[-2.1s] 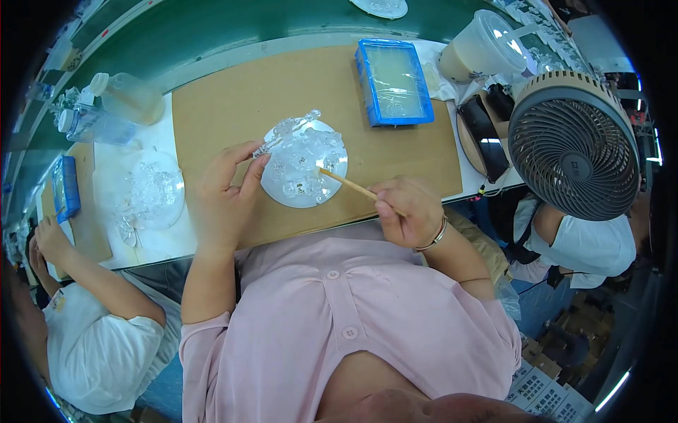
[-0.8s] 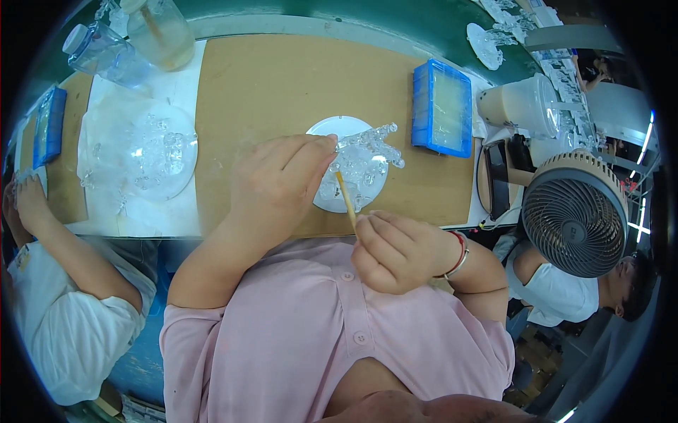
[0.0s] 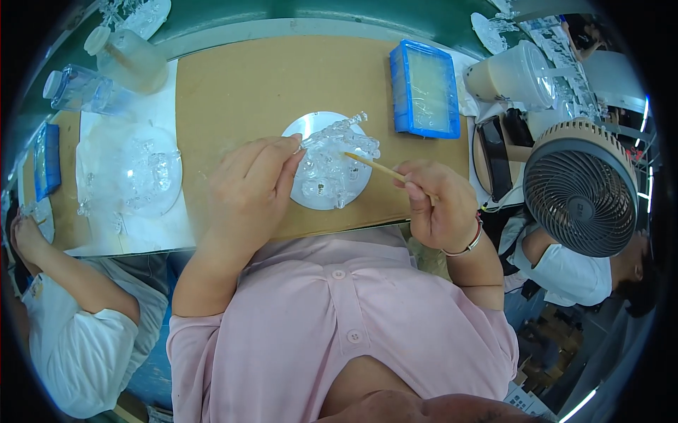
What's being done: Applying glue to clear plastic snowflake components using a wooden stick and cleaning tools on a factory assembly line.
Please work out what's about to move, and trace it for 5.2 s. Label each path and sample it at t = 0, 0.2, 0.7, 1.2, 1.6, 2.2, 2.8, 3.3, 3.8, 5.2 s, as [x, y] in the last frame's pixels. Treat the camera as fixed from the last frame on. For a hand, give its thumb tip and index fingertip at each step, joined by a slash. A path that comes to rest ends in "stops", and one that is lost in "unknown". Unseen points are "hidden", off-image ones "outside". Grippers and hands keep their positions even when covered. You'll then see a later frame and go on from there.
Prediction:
wooden stick with swab tip: [381, 168] [383, 171] [405, 142] [406, 175] [403, 194] [404, 206] [406, 209] [416, 185] [387, 210] [390, 226]
clear plastic ornament on round white base: [328, 160] [330, 159] [335, 159] [328, 158] [325, 156] [335, 160] [347, 162] [349, 162] [348, 161] [337, 164]
left hand: [296, 154]/[296, 145] [294, 153]/[292, 143] [288, 153]/[288, 138] [278, 149]/[272, 135] [271, 153]/[263, 141] [280, 165]/[306, 96] [314, 202]/[313, 128] [326, 203]/[310, 136] [335, 199]/[312, 145] [299, 180]/[296, 156]
right hand: [409, 177]/[411, 176] [411, 174]/[411, 174] [429, 148]/[427, 145] [427, 199]/[431, 200] [421, 216]/[425, 218] [421, 224]/[425, 225] [421, 223]/[425, 225] [430, 204]/[433, 204] [408, 227]/[410, 230] [409, 243]/[414, 243]

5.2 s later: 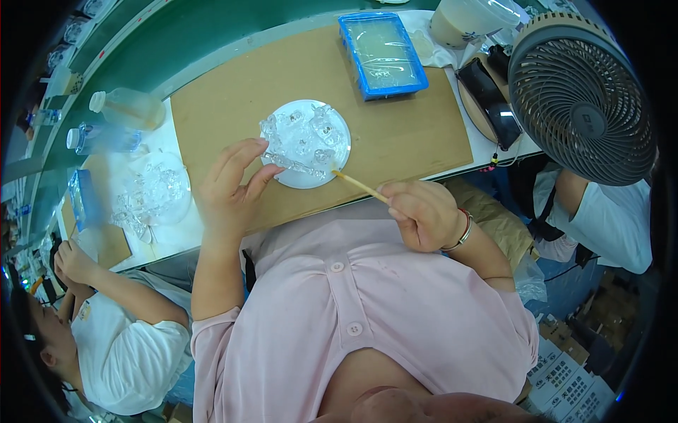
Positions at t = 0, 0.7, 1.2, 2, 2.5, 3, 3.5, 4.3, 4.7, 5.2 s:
wooden stick with swab tip: [368, 189] [435, 140] [434, 88] [378, 154] [382, 135] [383, 156] [385, 170] [383, 190] [392, 134] [419, 142]
clear plastic ornament on round white base: [305, 144] [290, 130] [297, 126] [300, 133] [304, 135] [316, 136] [327, 138] [334, 143] [342, 144] [269, 75]
left hand: [277, 166]/[263, 145] [290, 160]/[274, 154] [284, 161]/[260, 125] [278, 164]/[271, 148] [286, 165]/[279, 153] [302, 166]/[296, 155] [311, 168]/[306, 158] [334, 164]/[323, 159] [332, 169]/[322, 162] [299, 131]/[292, 130]
right hand: [395, 205]/[395, 202] [475, 169]/[470, 155] [457, 89]/[454, 85] [401, 148]/[398, 146] [404, 136]/[401, 136] [408, 158]/[407, 158] [412, 182]/[413, 180] [408, 200]/[409, 201] [417, 138]/[414, 136] [470, 173]/[466, 163]

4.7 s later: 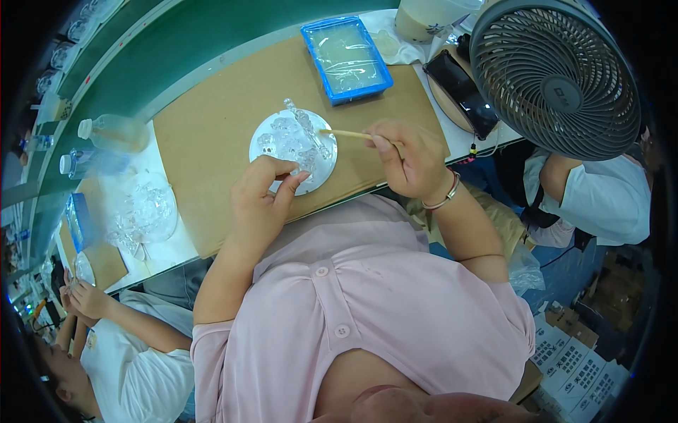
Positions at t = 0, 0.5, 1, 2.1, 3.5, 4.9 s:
wooden stick with swab tip: [356, 134] [382, 139] [380, 125] [410, 113] [388, 69] [324, 171]
clear plastic ornament on round white base: [293, 149] [224, 96] [197, 21] outside stops
clear plastic ornament on round white base: [144, 213] [144, 213] [144, 213] [240, 152] [275, 149] [275, 149]
left hand: [303, 175]/[292, 169] [268, 142]/[261, 141] [233, 20]/[204, 9] [211, 139]/[187, 116] [233, 148]/[228, 134] [233, 145]/[229, 134]
right hand: [381, 136]/[377, 133] [437, 164]/[432, 154] [444, 181]/[446, 153] [457, 145]/[458, 129] [410, 59]/[413, 59] [349, 181]/[351, 176]

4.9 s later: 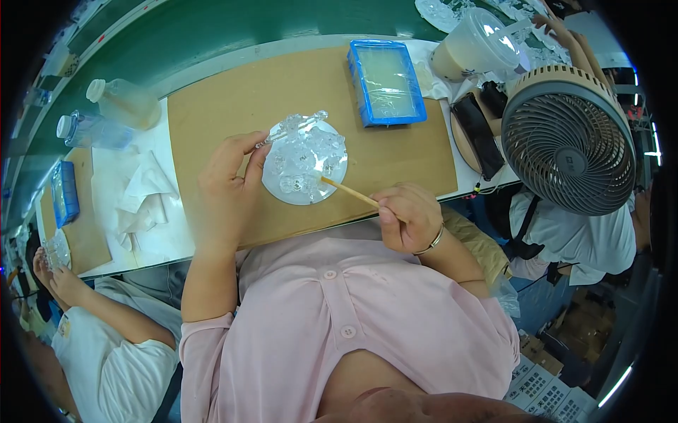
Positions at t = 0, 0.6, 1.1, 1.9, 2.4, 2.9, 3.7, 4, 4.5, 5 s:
wooden stick with swab tip: [356, 194] [341, 183] [331, 176] [321, 146] [355, 148] [376, 141] [377, 192] [358, 201] [375, 191] [376, 182]
clear plastic ornament on round white base: [303, 160] [308, 160] [313, 158] [312, 158] [309, 158] [301, 160] [293, 158] [289, 158] [288, 157] [295, 149]
left hand: [264, 147]/[263, 136] [267, 147]/[264, 136] [269, 147]/[268, 137] [270, 147]/[269, 138] [267, 146]/[269, 134] [266, 145]/[264, 134] [260, 151]/[252, 140] [255, 158]/[245, 144] [255, 176]/[278, 118] [277, 186]/[282, 116]
right hand: [378, 207]/[382, 204] [366, 196]/[368, 190] [362, 184]/[361, 183] [333, 146]/[336, 146] [376, 140]/[379, 140] [397, 143]/[397, 142] [391, 204]/[395, 203] [376, 218]/[379, 217] [385, 205]/[389, 201] [385, 199]/[389, 196]

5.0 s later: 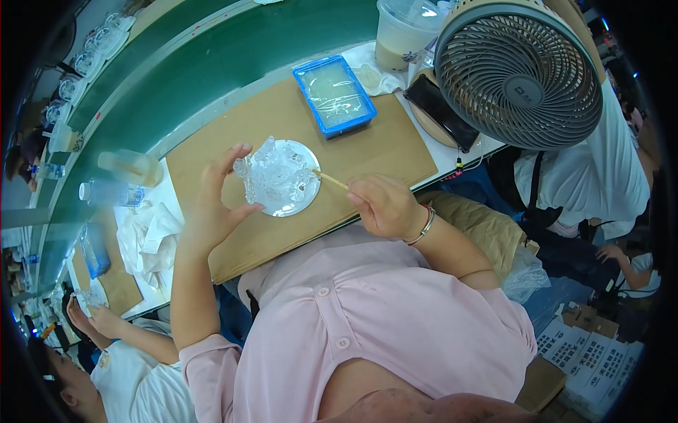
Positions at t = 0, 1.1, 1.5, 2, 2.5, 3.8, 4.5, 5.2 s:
wooden stick with swab tip: [339, 184] [332, 213] [348, 200] [346, 201] [334, 191] [337, 198] [347, 197] [372, 120]
clear plastic ornament on round white base: [280, 177] [287, 185] [291, 181] [289, 186] [285, 186] [282, 190] [283, 184] [284, 180]
left hand: [261, 209]/[246, 151] [292, 212]/[258, 176] [295, 213]/[262, 178] [283, 207]/[247, 181] [288, 202]/[240, 181] [286, 206]/[234, 185] [271, 209]/[244, 177] [264, 207]/[253, 197]
right hand: [353, 197]/[354, 193] [355, 223]/[353, 222] [372, 212]/[371, 213] [342, 210]/[351, 202] [339, 193]/[348, 185] [337, 202]/[348, 192] [362, 196]/[367, 195] [387, 118]/[391, 116]

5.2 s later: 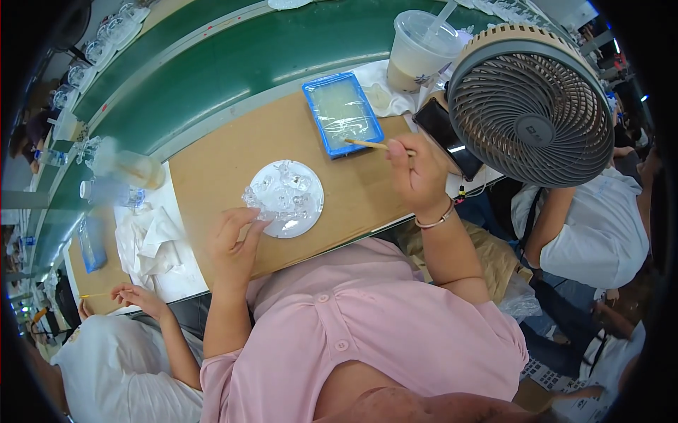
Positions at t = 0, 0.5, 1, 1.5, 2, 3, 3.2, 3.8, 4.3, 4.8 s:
wooden stick with swab tip: [377, 146] [378, 168] [350, 190] [344, 218] [357, 216] [376, 142] [384, 142] [343, 192] [343, 183] [339, 205]
clear plastic ornament on round white base: [285, 198] [284, 197] [287, 197] [288, 200] [289, 205] [271, 195] [278, 198] [283, 198] stops
left hand: [263, 223]/[253, 213] [265, 224]/[258, 213] [269, 224]/[259, 213] [280, 226]/[268, 219] [265, 221]/[259, 202] [273, 219]/[264, 210] [277, 221]/[270, 212] [283, 224]/[277, 214] stops
right hand: [392, 146]/[396, 143] [406, 179]/[404, 178] [362, 193]/[368, 193] [361, 219]/[364, 220] [377, 218]/[379, 218] [401, 134]/[401, 136] [408, 134]/[407, 136] [361, 183]/[362, 182] [354, 178]/[359, 177] [352, 203]/[356, 202]

